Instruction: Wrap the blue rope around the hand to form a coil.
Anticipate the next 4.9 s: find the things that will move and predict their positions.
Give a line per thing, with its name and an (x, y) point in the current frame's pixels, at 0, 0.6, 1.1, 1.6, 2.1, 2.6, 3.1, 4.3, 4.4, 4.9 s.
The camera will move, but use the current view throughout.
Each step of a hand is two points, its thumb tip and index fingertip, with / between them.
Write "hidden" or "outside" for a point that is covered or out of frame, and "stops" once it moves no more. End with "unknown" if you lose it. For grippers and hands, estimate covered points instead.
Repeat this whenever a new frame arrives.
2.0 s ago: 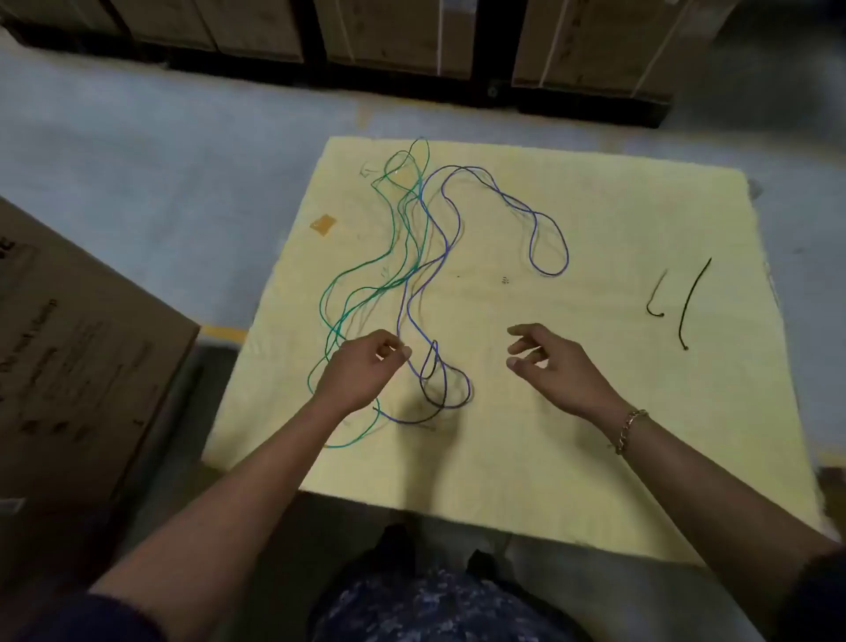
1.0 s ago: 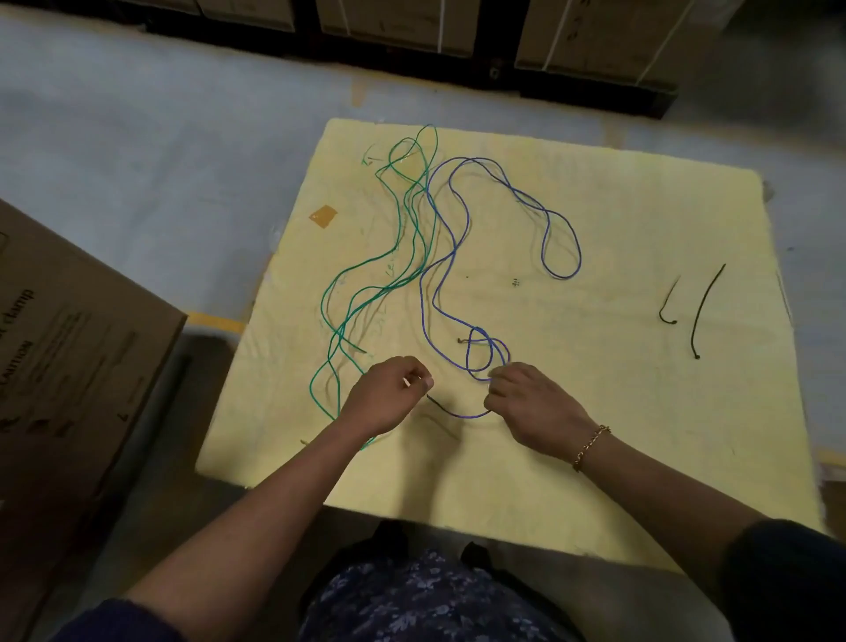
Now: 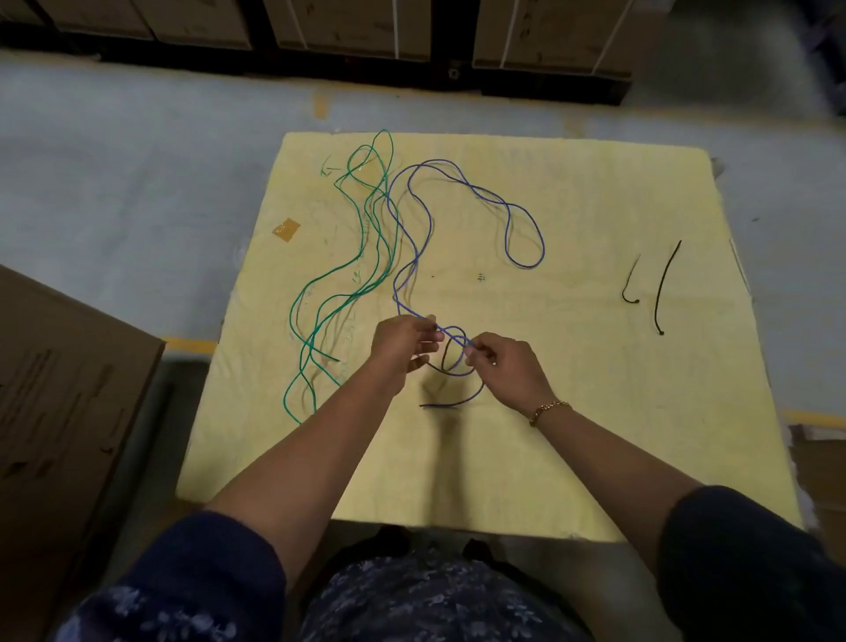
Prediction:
blue rope: (423, 298) (443, 273) (467, 271) (474, 274) (453, 245) (449, 279) (473, 285) (477, 294) (458, 288) (463, 299)
left hand: (434, 320)/(436, 326) (417, 266)/(423, 263) (509, 302)/(515, 338) (541, 333)/(503, 370) (392, 240)/(422, 210) (437, 268)/(482, 235) (476, 288)/(486, 317) (495, 279)/(489, 328) (470, 251)/(477, 283) (502, 289)/(534, 272)
right hand: (470, 350)/(468, 359) (499, 365)/(493, 335) (498, 280)/(493, 287) (490, 274)/(472, 274) (513, 258)/(514, 273) (482, 325)/(493, 346) (506, 244)/(530, 255) (539, 250)/(541, 275) (536, 259)/(528, 300) (468, 366)/(486, 399)

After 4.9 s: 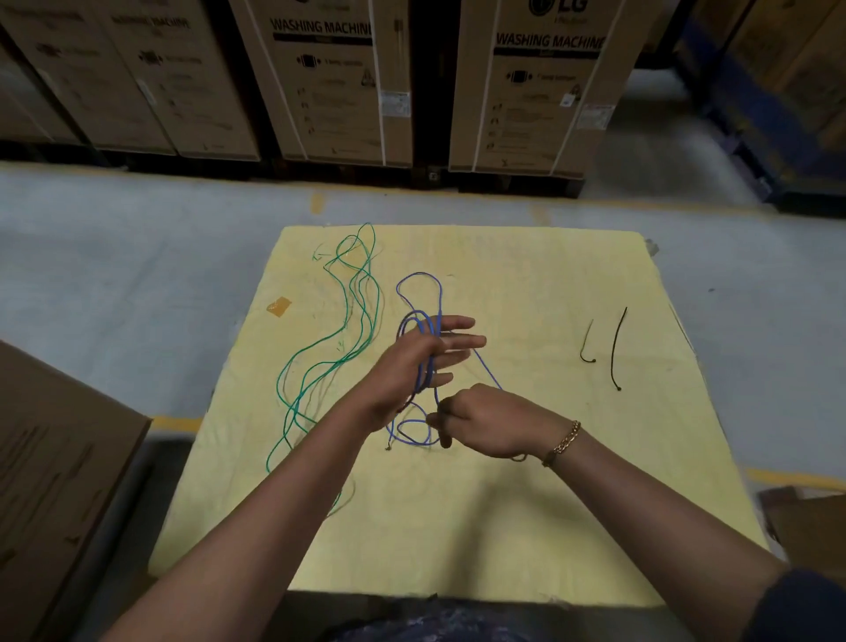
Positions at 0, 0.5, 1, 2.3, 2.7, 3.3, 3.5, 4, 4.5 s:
blue rope: (423, 355) (426, 356) (433, 381) (426, 361) (414, 344) (427, 367) (391, 348) (409, 392) (413, 384)
left hand: (449, 343)/(477, 330) (458, 377)/(475, 388) (454, 373)/(459, 393) (436, 303)/(413, 340) (451, 330)/(467, 336) (435, 317)/(462, 341) (391, 290)/(436, 289) (422, 343)/(457, 339) (421, 332)/(473, 331)
right hand: (429, 412)/(448, 443) (450, 422)/(464, 431) (478, 360)/(459, 335) (454, 377)/(458, 411) (457, 412)/(477, 439) (472, 317)/(485, 348) (448, 406)/(465, 434) (452, 390)/(457, 394) (439, 360)/(437, 393)

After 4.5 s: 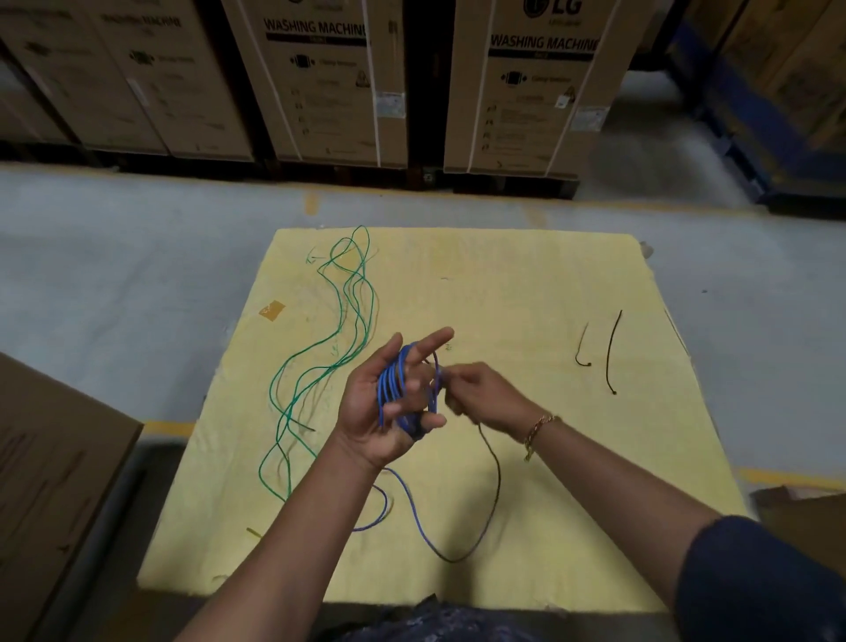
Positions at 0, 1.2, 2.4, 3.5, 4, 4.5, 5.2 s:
blue rope: (407, 392) (453, 363) (442, 358) (420, 364) (439, 386) (426, 360) (446, 365)
left hand: (415, 340)/(468, 338) (483, 325)/(480, 364) (462, 340)/(472, 381) (451, 354)/(466, 385) (450, 344)/(464, 380) (441, 326)/(463, 348) (462, 343)/(463, 382)
right hand: (434, 368)/(432, 400) (487, 329)/(507, 320) (472, 331)/(477, 333) (460, 405)/(459, 419) (470, 335)/(473, 349) (429, 411)/(418, 430) (465, 343)/(470, 347)

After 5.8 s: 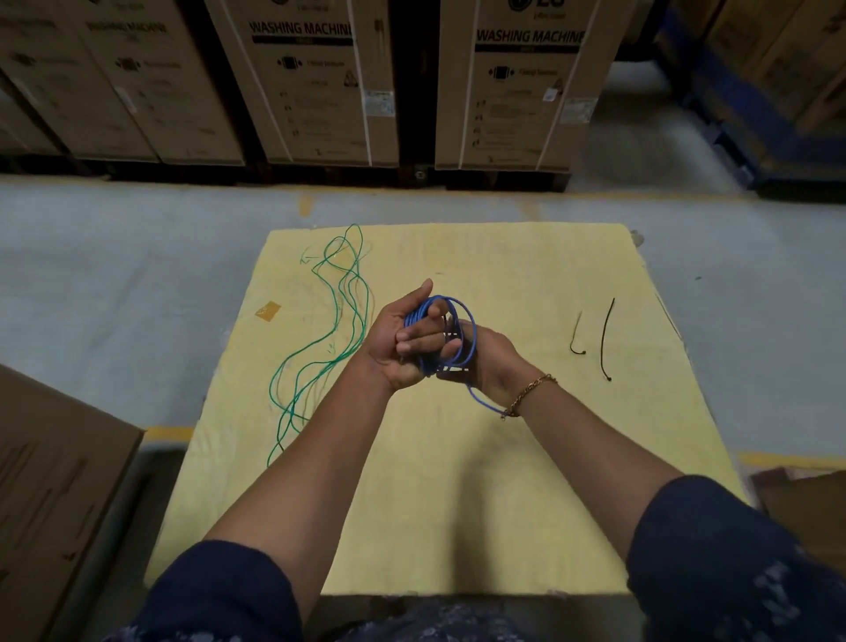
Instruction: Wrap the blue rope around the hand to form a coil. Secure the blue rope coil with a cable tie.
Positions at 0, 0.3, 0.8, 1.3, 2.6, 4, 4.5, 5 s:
blue rope: (440, 335) (434, 329) (418, 333) (441, 354) (470, 370) (481, 359) (462, 338) (443, 325)
short bent black cable tie: (575, 335) (575, 335) (575, 335) (575, 335) (575, 335) (553, 308) (506, 328) (496, 313)
left hand: (435, 287)/(436, 318) (421, 284)/(439, 305) (448, 319)/(455, 348) (447, 303)/(436, 344) (473, 329)/(465, 354) (464, 330)/(473, 345) (442, 314)/(450, 322) (420, 301)/(429, 311)
right hand: (448, 327)/(432, 333) (447, 339)/(437, 362) (445, 351)/(448, 358) (452, 322)/(433, 332) (489, 361)/(478, 360) (559, 323)/(556, 326) (515, 337)/(515, 343) (515, 324)/(513, 330)

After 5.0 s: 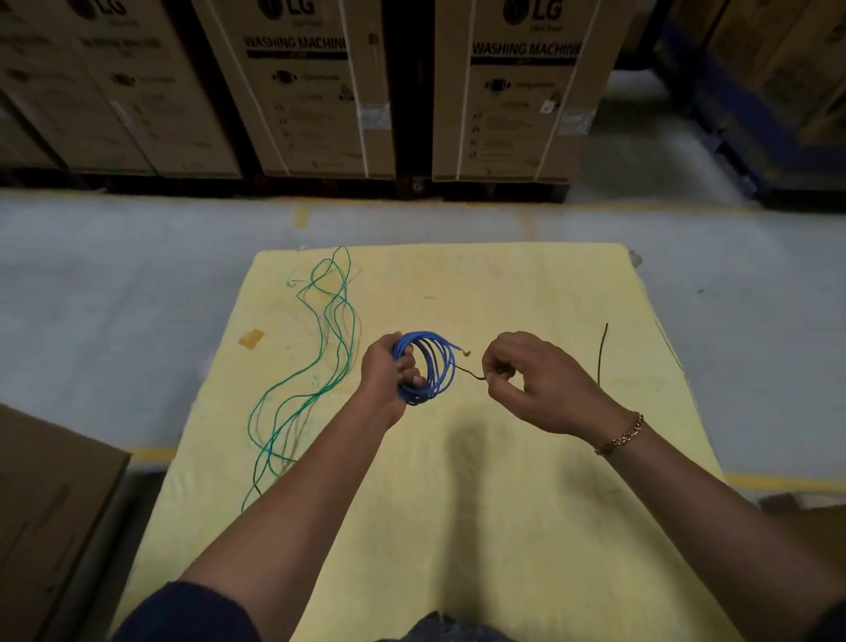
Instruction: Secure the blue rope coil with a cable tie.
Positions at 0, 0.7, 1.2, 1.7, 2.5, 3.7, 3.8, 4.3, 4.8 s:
blue rope: (424, 367) (430, 362) (444, 367) (453, 376) (465, 401) stops
short bent black cable tie: (472, 375) (464, 386) (425, 327) (438, 332) (458, 341) (469, 342) (470, 342) (468, 345) (463, 349)
left hand: (401, 340)/(409, 353) (406, 335)/(414, 348) (431, 338)/(433, 357) (439, 344)/(446, 362) (476, 364)/(464, 379) (445, 364)/(447, 368) (442, 364)/(446, 370) (439, 361)/(445, 364) (447, 355)/(449, 359)
right hand: (497, 376)/(495, 382) (484, 387)/(486, 391) (461, 354)/(465, 359) (463, 359)/(466, 363) (458, 346)/(464, 335) (462, 353)/(460, 359) (465, 346)/(459, 355) (476, 339)/(458, 345) (469, 359)/(467, 356)

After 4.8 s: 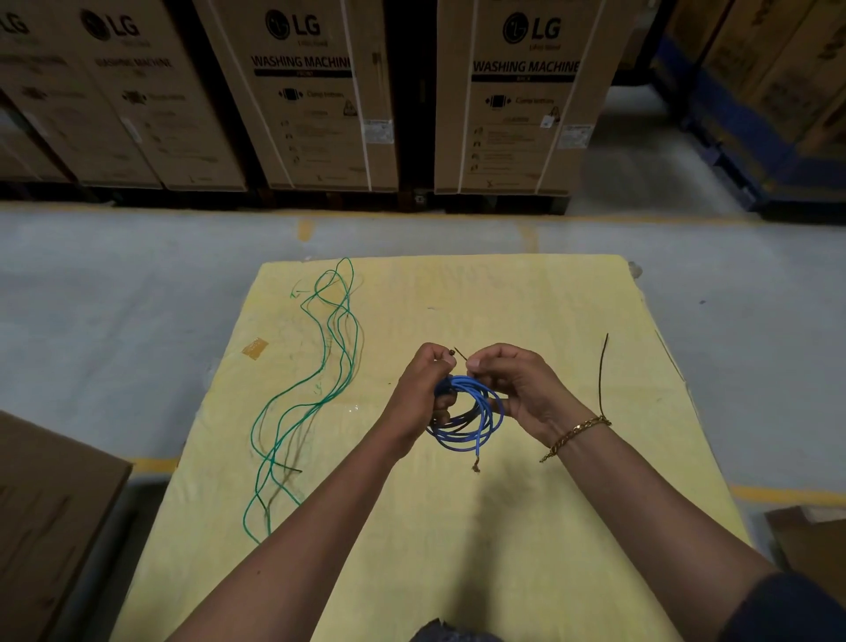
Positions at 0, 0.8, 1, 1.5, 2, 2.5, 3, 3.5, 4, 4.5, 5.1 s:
blue rope: (465, 413) (460, 416) (461, 417) (459, 418) (458, 416) (458, 418) (457, 421) (455, 424) (455, 427) (454, 423) (459, 420)
short bent black cable tie: (464, 359) (461, 365) (463, 365) (461, 366) (461, 365) (462, 366) (461, 369) (459, 375) (460, 378) (462, 373) (469, 356)
left hand: (448, 364)/(450, 369) (449, 364)/(448, 372) (456, 365)/(453, 372) (445, 369)/(447, 374) (451, 367)/(446, 372) (450, 368)/(447, 374) (451, 371)/(446, 377) (456, 375)/(450, 382) (454, 378)/(451, 383) (455, 377)/(462, 375) (457, 370)/(463, 383)
right hand: (469, 368)/(468, 365) (470, 371)/(465, 371) (470, 370)/(465, 370) (474, 373)/(468, 374) (474, 372)/(468, 374) (475, 372)/(469, 374) (473, 376)/(467, 377) (468, 379)/(464, 382) (469, 379)/(457, 369) (466, 350)/(465, 358) (484, 331)/(481, 333)

